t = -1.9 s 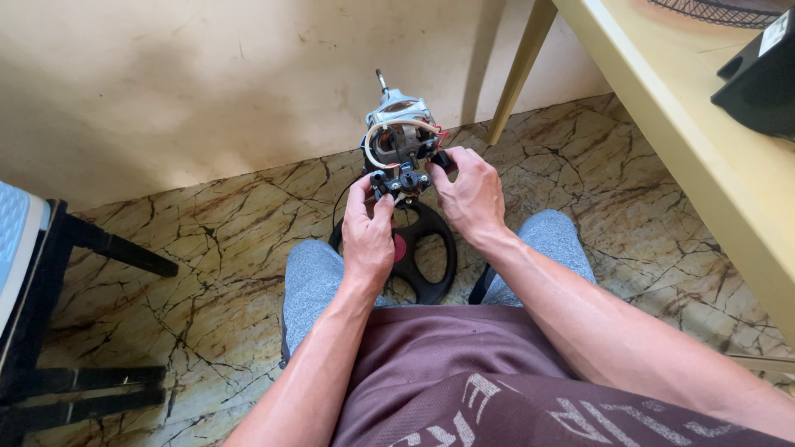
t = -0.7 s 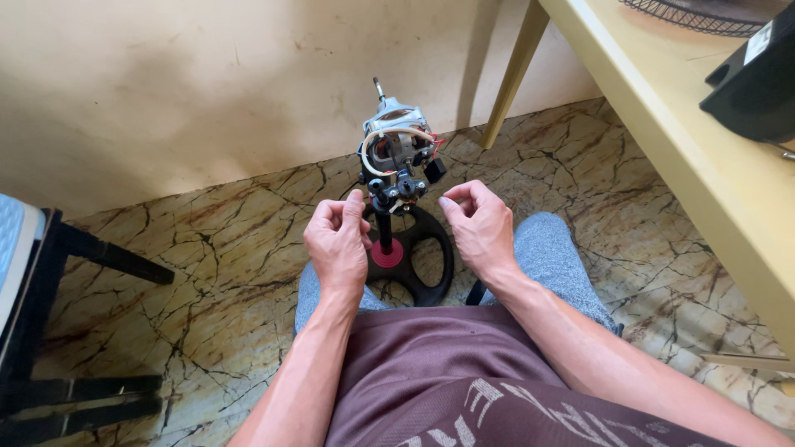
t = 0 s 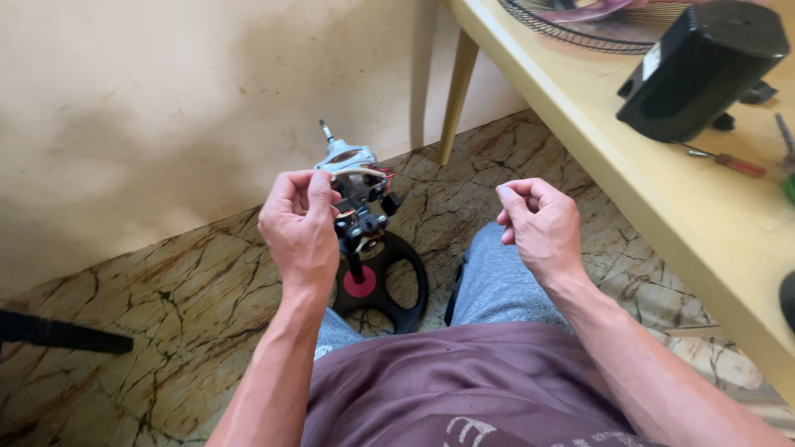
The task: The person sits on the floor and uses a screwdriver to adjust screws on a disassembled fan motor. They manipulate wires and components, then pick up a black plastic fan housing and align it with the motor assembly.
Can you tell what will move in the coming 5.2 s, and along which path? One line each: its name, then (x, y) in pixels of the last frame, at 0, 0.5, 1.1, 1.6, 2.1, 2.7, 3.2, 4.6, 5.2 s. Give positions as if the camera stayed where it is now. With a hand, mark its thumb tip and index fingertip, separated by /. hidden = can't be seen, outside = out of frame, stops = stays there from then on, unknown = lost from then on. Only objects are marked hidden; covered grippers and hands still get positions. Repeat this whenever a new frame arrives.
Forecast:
black plastic motor housing: (698, 72) (698, 72) (698, 72) (698, 72) (698, 72) (698, 72) (698, 72) (714, 57) (606, 100)
left hand: (322, 169)/(328, 179) (433, 142)/(445, 155) (506, 201)/(506, 201) (512, 205)/(506, 177) (517, 231)/(525, 204) (508, 185)/(495, 160) (590, 147)/(571, 120) (524, 169)/(507, 149) (521, 172)/(494, 146)
right hand: (502, 189)/(499, 194) (607, 208)/(607, 210) (565, 239)/(563, 233) (522, 208)/(491, 189) (533, 184)/(511, 183) (559, 147)/(572, 138) (660, 93)/(792, 46) (697, 79)/outside (698, 104)/(630, 116)

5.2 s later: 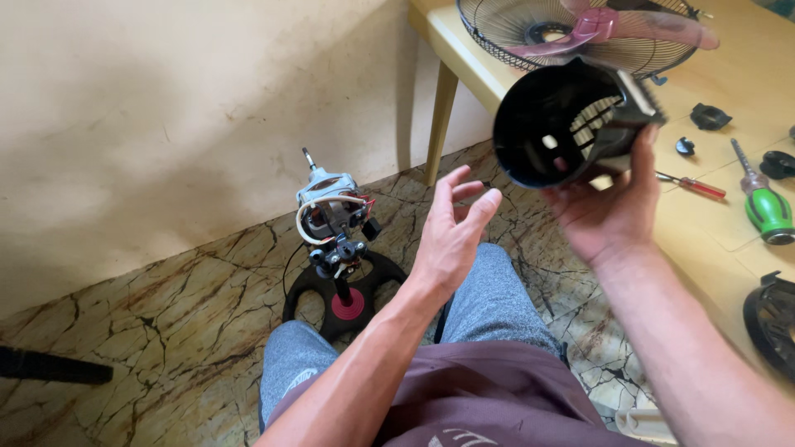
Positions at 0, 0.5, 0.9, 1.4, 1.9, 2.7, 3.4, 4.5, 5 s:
black plastic motor housing: (574, 124) (447, 202) (446, 216) (453, 229) (439, 245) (477, 237) (444, 242) (440, 265) (439, 270)
left hand: (492, 196)/(467, 169) (406, 214)/(417, 216) (407, 227)/(411, 217) (425, 249)/(405, 217) (382, 244)/(397, 226) (361, 261)/(356, 247) (372, 264)/(351, 245) (336, 260)/(333, 248) (299, 196)/(288, 174)
right hand: (656, 131)/(597, 139) (514, 195)/(473, 214) (520, 215)/(490, 203) (515, 230)/(474, 225) (460, 302)/(479, 230) (493, 256)/(486, 232) (467, 245)/(452, 237) (461, 267)/(451, 253) (458, 271)/(450, 259)

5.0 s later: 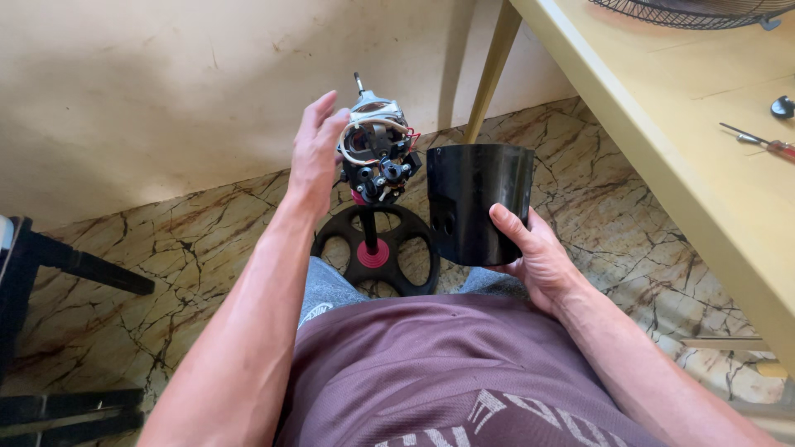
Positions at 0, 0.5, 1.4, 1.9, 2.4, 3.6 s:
black plastic motor housing: (479, 204) (493, 204) (453, 218) (434, 212) (424, 208) (417, 220)
left hand: (343, 115)/(333, 96) (376, 126)/(361, 102) (343, 146)/(326, 121) (379, 205)/(383, 198) (385, 202)/(369, 187) (382, 215)/(363, 195)
right hand: (500, 207)/(489, 203) (489, 218)/(526, 186) (469, 214)/(473, 202) (489, 181)/(436, 220) (477, 183)/(437, 206) (439, 237)/(440, 222)

